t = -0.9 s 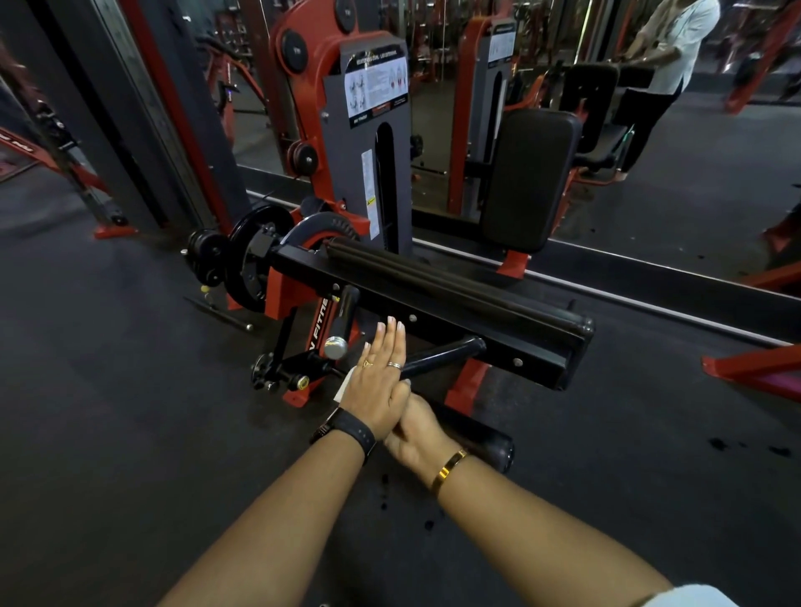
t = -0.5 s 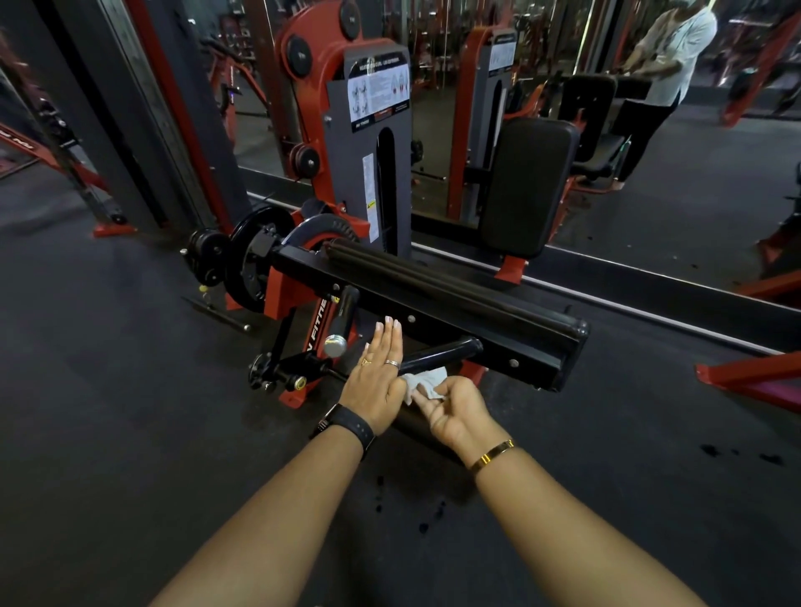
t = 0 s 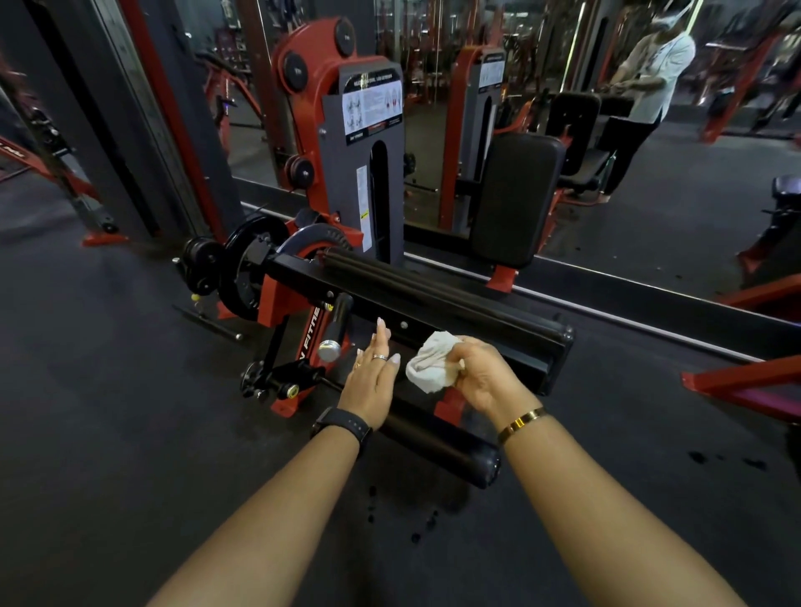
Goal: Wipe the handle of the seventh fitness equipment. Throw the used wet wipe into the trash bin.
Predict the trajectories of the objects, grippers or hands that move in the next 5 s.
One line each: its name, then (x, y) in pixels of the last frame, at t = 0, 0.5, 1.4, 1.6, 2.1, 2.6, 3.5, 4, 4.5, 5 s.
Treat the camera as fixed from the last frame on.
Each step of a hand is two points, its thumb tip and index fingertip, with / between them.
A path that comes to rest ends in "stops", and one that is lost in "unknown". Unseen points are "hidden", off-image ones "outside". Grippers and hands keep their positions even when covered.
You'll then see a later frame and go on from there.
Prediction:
white wet wipe: (433, 362) (449, 338) (500, 320) (515, 335) (558, 384) (745, 540) hidden hidden hidden hidden
left hand: (394, 355)/(380, 319) (439, 327)/(441, 322) (490, 312)/(501, 314) (504, 326)/(518, 331) (540, 361)/(559, 365) (728, 491)/(747, 503) unknown
right hand: (448, 364)/(436, 347) (451, 320)/(451, 318) (481, 311)/(511, 307) (503, 331)/(513, 328) (594, 408)/(600, 405) (743, 551)/(765, 548) unknown

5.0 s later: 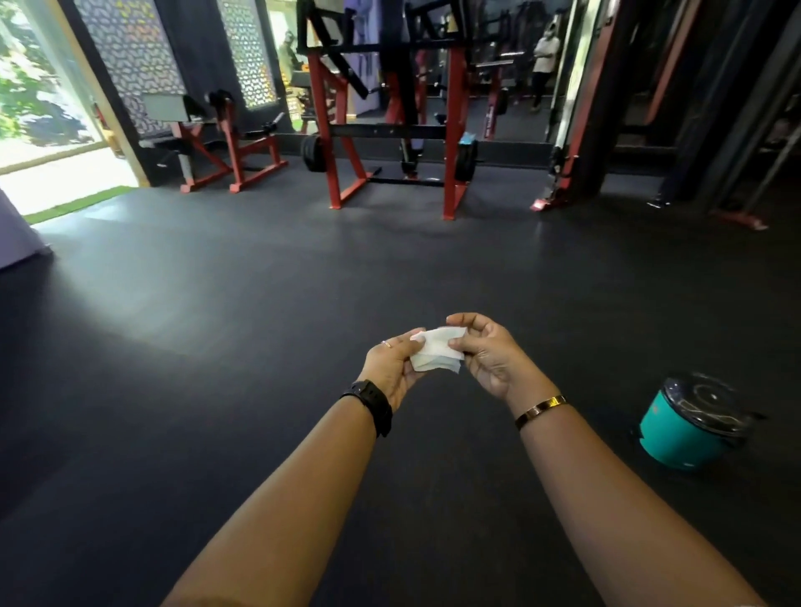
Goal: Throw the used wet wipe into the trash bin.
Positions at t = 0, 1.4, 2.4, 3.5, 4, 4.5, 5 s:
white wet wipe: (438, 349) (664, 240) (744, 226) outside (800, 226) (798, 224) (768, 259)
left hand: (421, 342)/(426, 337) (656, 216)/(671, 233) (748, 205)/(753, 224) outside outside outside (778, 240)/(778, 257)
right hand: (450, 346)/(448, 325) (693, 228)/(681, 232) (782, 215)/(769, 222) outside outside outside (795, 261)/(784, 260)

